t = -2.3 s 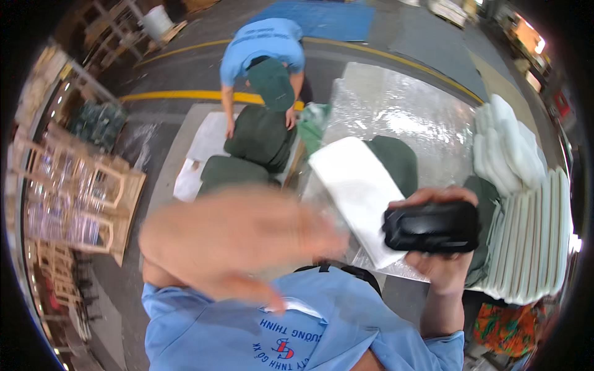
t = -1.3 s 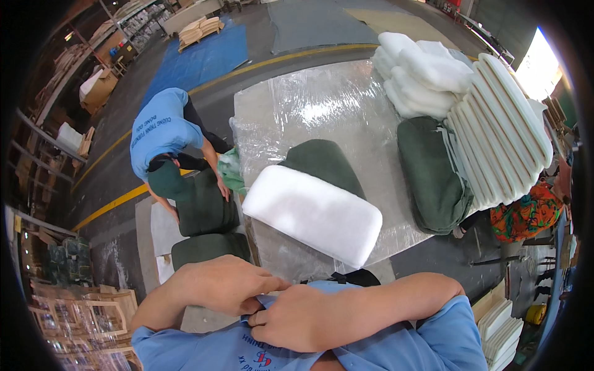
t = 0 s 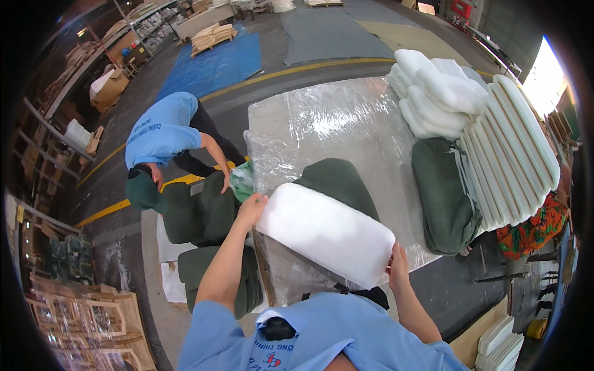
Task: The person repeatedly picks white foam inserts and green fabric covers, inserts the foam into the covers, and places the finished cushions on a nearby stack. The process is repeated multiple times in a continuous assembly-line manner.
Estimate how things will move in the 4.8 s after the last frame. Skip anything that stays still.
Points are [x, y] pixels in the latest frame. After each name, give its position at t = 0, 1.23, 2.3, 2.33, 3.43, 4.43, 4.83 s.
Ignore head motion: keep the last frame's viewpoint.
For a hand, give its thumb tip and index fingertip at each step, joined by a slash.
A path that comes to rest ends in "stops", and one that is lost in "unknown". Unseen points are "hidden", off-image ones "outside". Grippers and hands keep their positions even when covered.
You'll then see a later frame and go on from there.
white foam insert: [325, 234] [339, 266] [346, 289] [347, 289] [341, 267] [332, 280] [326, 281]
green fabric cover: [339, 187] [339, 187] [339, 187] [339, 187] [383, 205] [345, 239] [345, 237]
left hand: [268, 195]/[264, 197] [288, 247]/[284, 246] [335, 303]/[337, 283] [336, 301]/[338, 282] [322, 277]/[328, 264] [329, 294]/[332, 265] [345, 261]/[344, 246]
right hand: [396, 242]/[388, 245] [393, 226]/[394, 234] [397, 240]/[399, 240] [394, 235]/[397, 235] [389, 176]/[393, 165] [414, 189]/[415, 182] [398, 193]/[400, 184]

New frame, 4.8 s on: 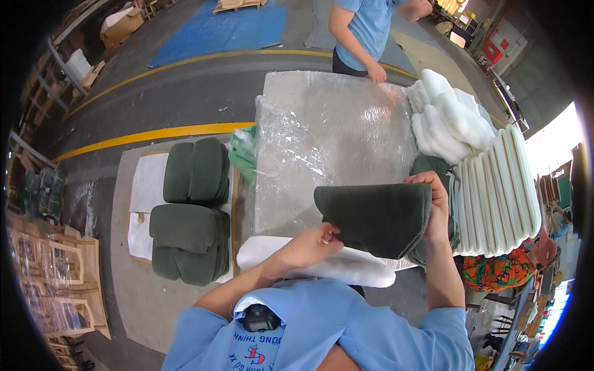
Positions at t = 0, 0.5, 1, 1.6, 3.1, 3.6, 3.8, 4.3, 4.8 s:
green fabric cover: [376, 218] [354, 198] [349, 198] [344, 198] [365, 226] [373, 222] [370, 223] [348, 279] [333, 269]
left hand: [338, 245]/[337, 230] [296, 167]/[295, 155] [298, 193]/[304, 151] [283, 193]/[293, 153] [340, 252]/[358, 229] [334, 245]/[351, 218] [328, 234]/[352, 210] [325, 226]/[340, 224] [312, 227]/[323, 232]
right hand: [410, 192]/[415, 184] [404, 186]/[409, 176] [393, 182]/[393, 169] [390, 181]/[388, 178] [401, 190]/[402, 188] [400, 193]/[398, 191] [416, 204]/[415, 197] [341, 176]/[336, 181] [324, 213]/[333, 218]

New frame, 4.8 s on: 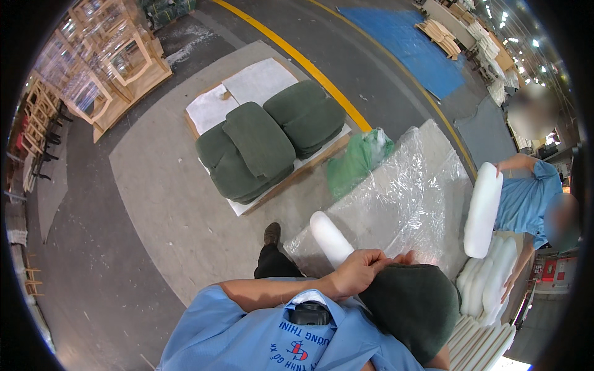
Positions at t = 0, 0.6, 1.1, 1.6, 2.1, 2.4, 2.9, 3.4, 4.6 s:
green fabric cover: [410, 306] [402, 274] [356, 249] [346, 260] [354, 265] [358, 258] [364, 265] [337, 248] [339, 302]
left hand: [389, 259]/[389, 269] [358, 253]/[365, 255] [309, 219]/[308, 219] [303, 234]/[316, 218] [304, 220]/[315, 221] [307, 224]/[315, 227] [305, 218]/[311, 222] [314, 203]/[320, 208] [336, 296]/[346, 300]
right hand: [397, 257]/[395, 266] [383, 224]/[376, 232] [335, 213]/[331, 215] [347, 198]/[342, 205] [406, 278]/[403, 273] [413, 306]/[421, 302] [402, 324]/[410, 322] [356, 335]/[365, 335] [319, 324]/[323, 312]

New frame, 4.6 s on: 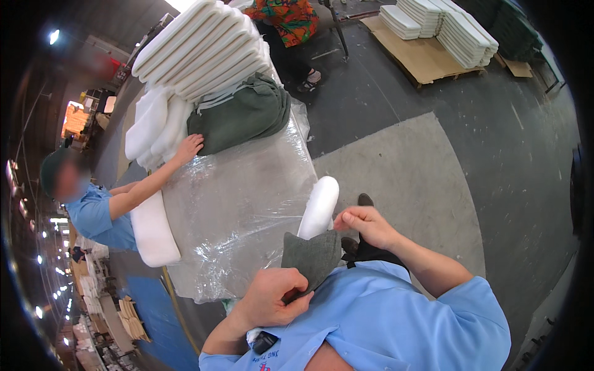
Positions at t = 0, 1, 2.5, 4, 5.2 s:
white foam insert: [316, 218] [316, 218] [316, 218] [316, 218] [315, 200]
green fabric cover: [311, 260] [321, 279] [316, 272] [299, 273] [297, 259]
left hand: [309, 296]/[301, 291] [304, 246]/[313, 233] [327, 250]/[322, 253] [327, 244]/[319, 236] [330, 224]/[317, 231]
right hand: [341, 215]/[334, 223] [342, 248]/[336, 247] [340, 241]/[329, 239] [332, 253]/[329, 250] [329, 228]/[333, 224]

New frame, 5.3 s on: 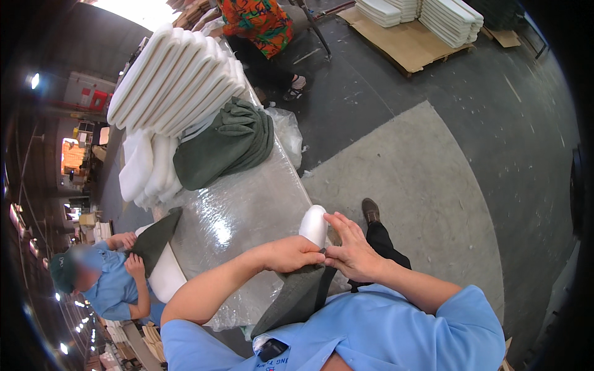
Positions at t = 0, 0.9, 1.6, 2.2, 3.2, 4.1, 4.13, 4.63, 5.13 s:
white foam insert: [312, 229] [313, 198] hidden hidden [327, 237] [326, 281] [328, 281] [316, 282] [270, 215]
green fabric cover: [297, 297] [297, 254] [318, 259] [318, 273] [326, 282] [326, 281] [327, 281] [315, 283] [271, 220]
left hand: [324, 260]/[315, 266] [318, 206]/[315, 210] [330, 209]/[324, 219] [339, 223]/[330, 231] [320, 243]/[321, 241] [289, 293]/[292, 293] [282, 298]/[286, 297] [310, 309]/[304, 301] [225, 233]/[233, 223]
right hand: [326, 262]/[331, 256] [321, 211]/[322, 211] [333, 217]/[335, 221] [343, 218]/[332, 228] [341, 213]/[333, 228] [302, 243]/[308, 233] [303, 252]/[307, 240] [300, 260]/[307, 250] [279, 214]/[277, 222]

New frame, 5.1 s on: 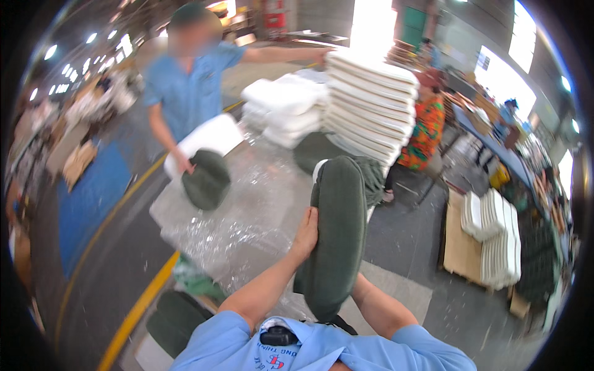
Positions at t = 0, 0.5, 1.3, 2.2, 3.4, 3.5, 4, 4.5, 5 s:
white foam insert: [334, 237] [326, 284] [310, 297] [320, 305] [323, 301] [325, 302] [321, 299] [324, 291] [330, 297]
green fabric cover: [334, 239] [326, 284] [309, 298] [319, 307] [323, 304] [324, 304] [319, 303] [320, 297] [328, 302]
left hand: [318, 211]/[322, 213] [331, 266]/[329, 265] [316, 282]/[315, 269] [334, 274]/[330, 273] [342, 280]/[338, 281] [343, 279]/[338, 280] [339, 272]/[333, 276] [337, 267]/[330, 269] [341, 271]/[336, 273]
right hand: [334, 242]/[323, 245] [309, 288]/[298, 286] [336, 284]/[329, 279] [335, 294]/[328, 292] [355, 279]/[354, 281] [355, 278]/[355, 281] [358, 292]/[346, 288] [353, 286]/[338, 288] [341, 286]/[336, 284]

